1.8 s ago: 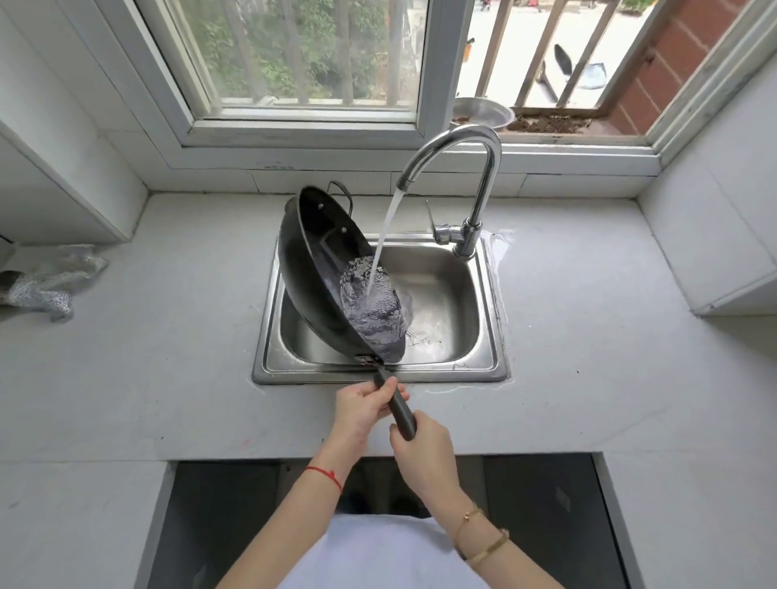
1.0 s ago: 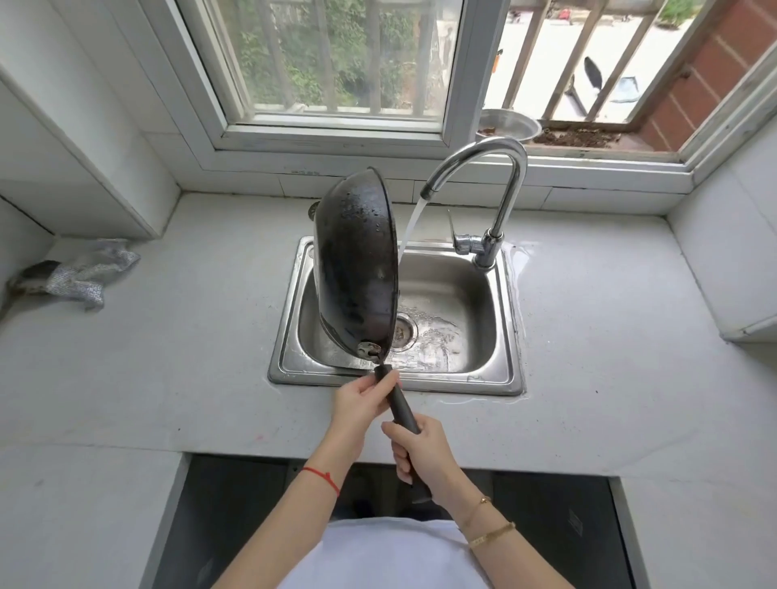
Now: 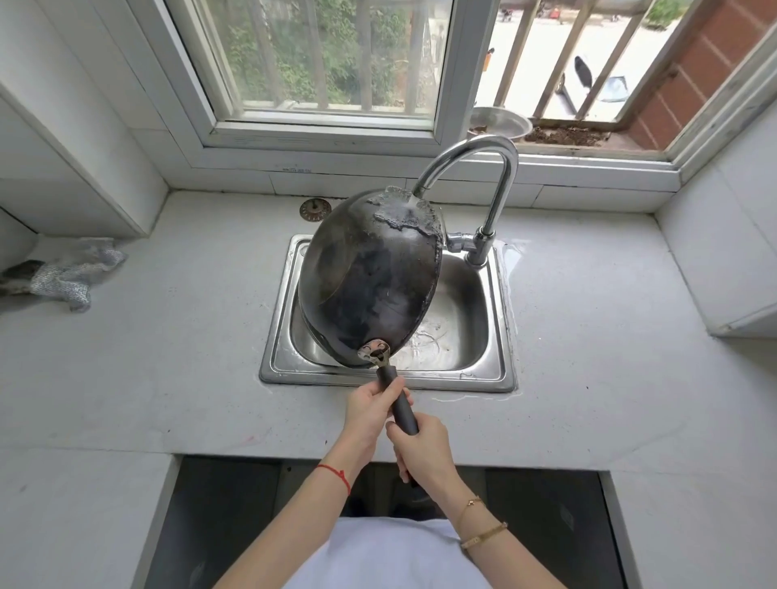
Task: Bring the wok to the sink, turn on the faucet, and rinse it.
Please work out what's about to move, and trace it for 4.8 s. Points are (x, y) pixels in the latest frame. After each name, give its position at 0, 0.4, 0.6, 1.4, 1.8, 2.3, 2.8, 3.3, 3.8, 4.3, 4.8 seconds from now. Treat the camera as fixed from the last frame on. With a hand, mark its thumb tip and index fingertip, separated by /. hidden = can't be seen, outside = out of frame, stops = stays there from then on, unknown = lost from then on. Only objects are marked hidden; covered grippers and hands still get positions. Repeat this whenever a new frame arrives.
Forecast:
black wok: (369, 274) (382, 268) (386, 270) (388, 273) (389, 274) (390, 275) (386, 271) (383, 269) (382, 271) (377, 270) (350, 273)
left hand: (404, 379)/(407, 388) (412, 372)/(412, 379) (412, 373)/(412, 380) (412, 373)/(415, 382) (413, 373)/(416, 385) (411, 374)/(415, 385) (407, 366)/(404, 381) (393, 354)/(372, 358) (403, 372)/(402, 380) (400, 373)/(403, 382) (392, 382)/(395, 391)
right hand: (390, 426)/(393, 438) (395, 418)/(399, 432) (395, 418)/(397, 433) (393, 415)/(394, 427) (393, 415)/(396, 428) (392, 415)/(393, 429) (387, 412)/(387, 425) (384, 416)/(386, 425) (380, 413)/(381, 428) (378, 410)/(378, 428) (378, 424)/(379, 436)

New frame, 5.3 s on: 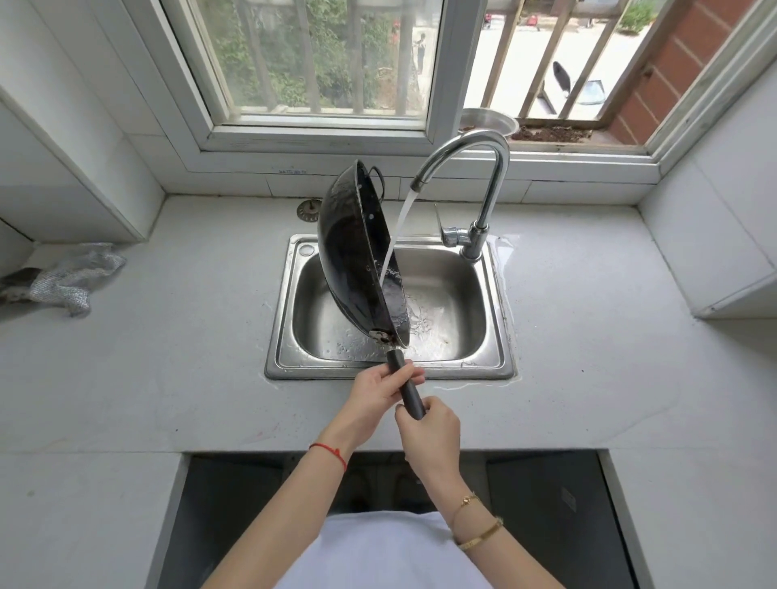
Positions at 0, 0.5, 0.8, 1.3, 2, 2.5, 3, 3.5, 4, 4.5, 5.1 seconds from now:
black wok: (362, 257) (382, 271) (377, 278) (376, 288) (368, 263) (369, 278) (362, 270) (359, 271) (346, 262) (351, 259) (370, 247)
left hand: (414, 367)/(420, 369) (420, 373)/(428, 369) (410, 377)/(419, 373) (414, 389)/(416, 387) (414, 379)/(412, 378) (405, 383)/(412, 375) (407, 378)/(406, 378) (402, 373)/(393, 385) (375, 348)/(400, 352) (398, 354)/(406, 361) (402, 353)/(403, 367)
right hand: (400, 406)/(406, 419) (398, 406)/(401, 419) (384, 409)/(391, 418) (388, 421)/(388, 429) (388, 411)/(392, 424) (389, 418)/(389, 426) (385, 415)/(387, 423) (378, 411)/(385, 414) (364, 401)/(380, 406) (387, 401)/(390, 410) (380, 398)/(391, 408)

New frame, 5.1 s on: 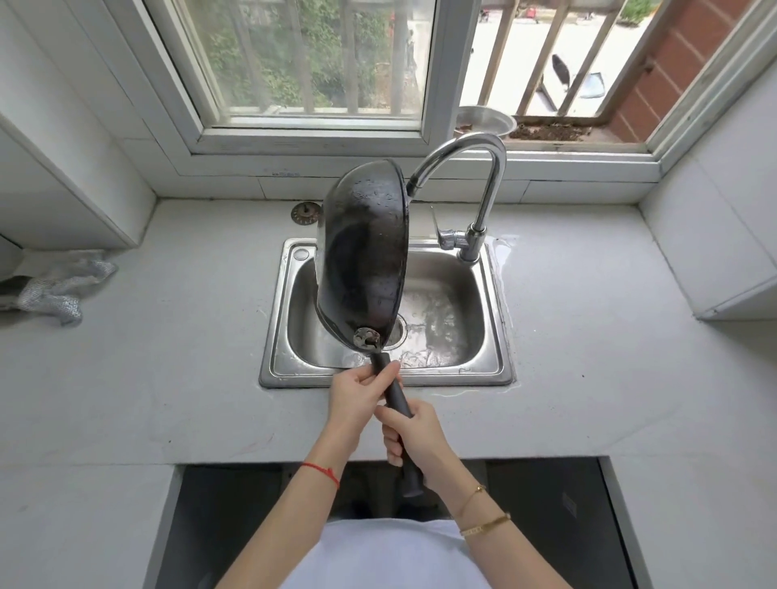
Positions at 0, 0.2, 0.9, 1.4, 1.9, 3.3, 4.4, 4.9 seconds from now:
black wok: (363, 255) (359, 260) (339, 275) (368, 276) (380, 272) stops
left hand: (398, 364)/(399, 377) (392, 365)/(395, 374) (398, 375)/(402, 383) (410, 373)/(403, 375) (412, 368)/(404, 364) (414, 368)/(404, 365) (411, 370)/(403, 366) (408, 370)/(403, 367)
right hand: (375, 411)/(386, 421) (368, 411)/(378, 420) (397, 414)/(405, 414) (395, 412)/(396, 424) (396, 405)/(399, 419) (397, 403)/(397, 417) stops

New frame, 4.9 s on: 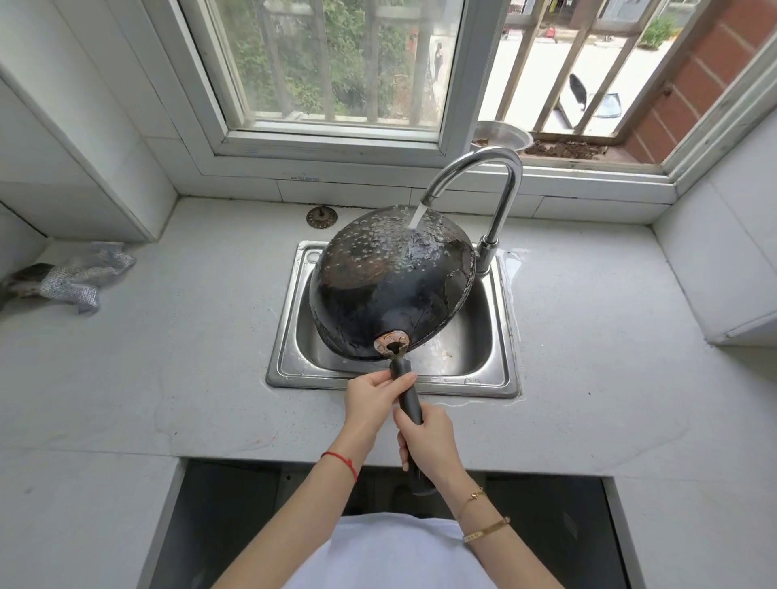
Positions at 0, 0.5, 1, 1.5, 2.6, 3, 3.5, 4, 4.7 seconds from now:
black wok: (392, 281) (392, 281) (392, 281) (388, 277) (338, 276) (381, 275) (373, 291) (369, 297) (376, 303)
left hand: (414, 377)/(409, 373) (414, 377)/(409, 373) (416, 376)/(411, 373) (406, 375)/(403, 374) (398, 383)/(404, 377) (420, 387)/(425, 379) (407, 399)/(416, 396) (396, 405)/(406, 403) (396, 418)/(398, 411)
right hand: (396, 409)/(396, 426) (397, 409)/(397, 426) (398, 410)/(397, 425) (392, 409)/(393, 426) (383, 418)/(389, 426) (404, 414)/(405, 426) (396, 424)/(401, 432) (383, 433)/(385, 443) (377, 437)/(378, 452)

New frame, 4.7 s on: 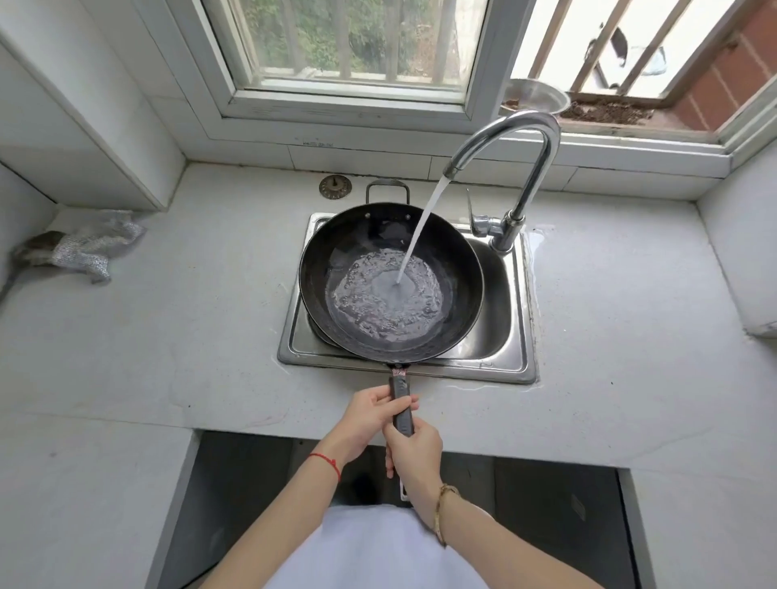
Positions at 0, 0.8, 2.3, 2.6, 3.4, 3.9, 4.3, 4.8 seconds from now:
black wok: (391, 283) (393, 283) (395, 282) (392, 284) (393, 287) (379, 278) (388, 290) (367, 281)
left hand: (409, 403)/(410, 395) (417, 401)/(417, 396) (411, 396)/(414, 390) (408, 397)/(409, 389) (415, 412)/(425, 402) (420, 407)/(420, 398) (422, 407)/(426, 401) (416, 407)/(414, 398)
right hand: (389, 422)/(389, 437) (436, 377)/(442, 366) (446, 332)/(451, 328) (393, 428)/(407, 429) (397, 426)/(393, 450) (400, 434)/(399, 453) (402, 429)/(399, 448) (395, 429)/(396, 447)

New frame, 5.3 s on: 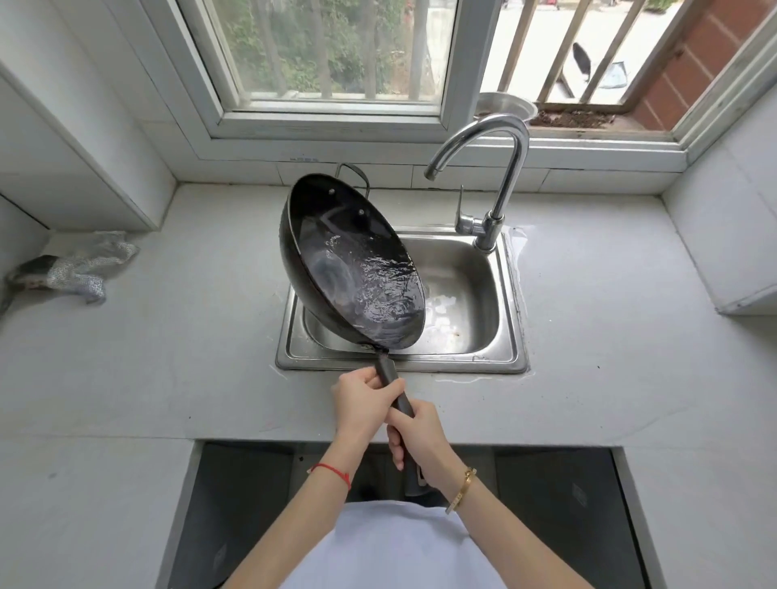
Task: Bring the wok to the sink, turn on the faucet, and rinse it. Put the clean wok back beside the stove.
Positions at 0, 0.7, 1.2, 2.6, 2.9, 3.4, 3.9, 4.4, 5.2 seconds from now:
black wok: (352, 264) (341, 245) (342, 255) (382, 227) (384, 199) (369, 231) (371, 201) (333, 222) (311, 268)
left hand: (400, 383)/(397, 384) (392, 356)/(398, 359) (398, 365)/(398, 375) (411, 352)/(408, 356) (413, 339)/(409, 338) (408, 364)/(408, 371) (414, 356)/(414, 359) (439, 375)/(424, 363) (366, 460)/(380, 426)
right hand: (382, 412)/(389, 427) (377, 405)/(384, 419) (374, 408)/(384, 418) (386, 385)/(392, 398) (385, 378)/(394, 393) (387, 402)/(398, 419) (395, 401)/(406, 417) (408, 408)/(412, 414) (322, 492)/(327, 483)

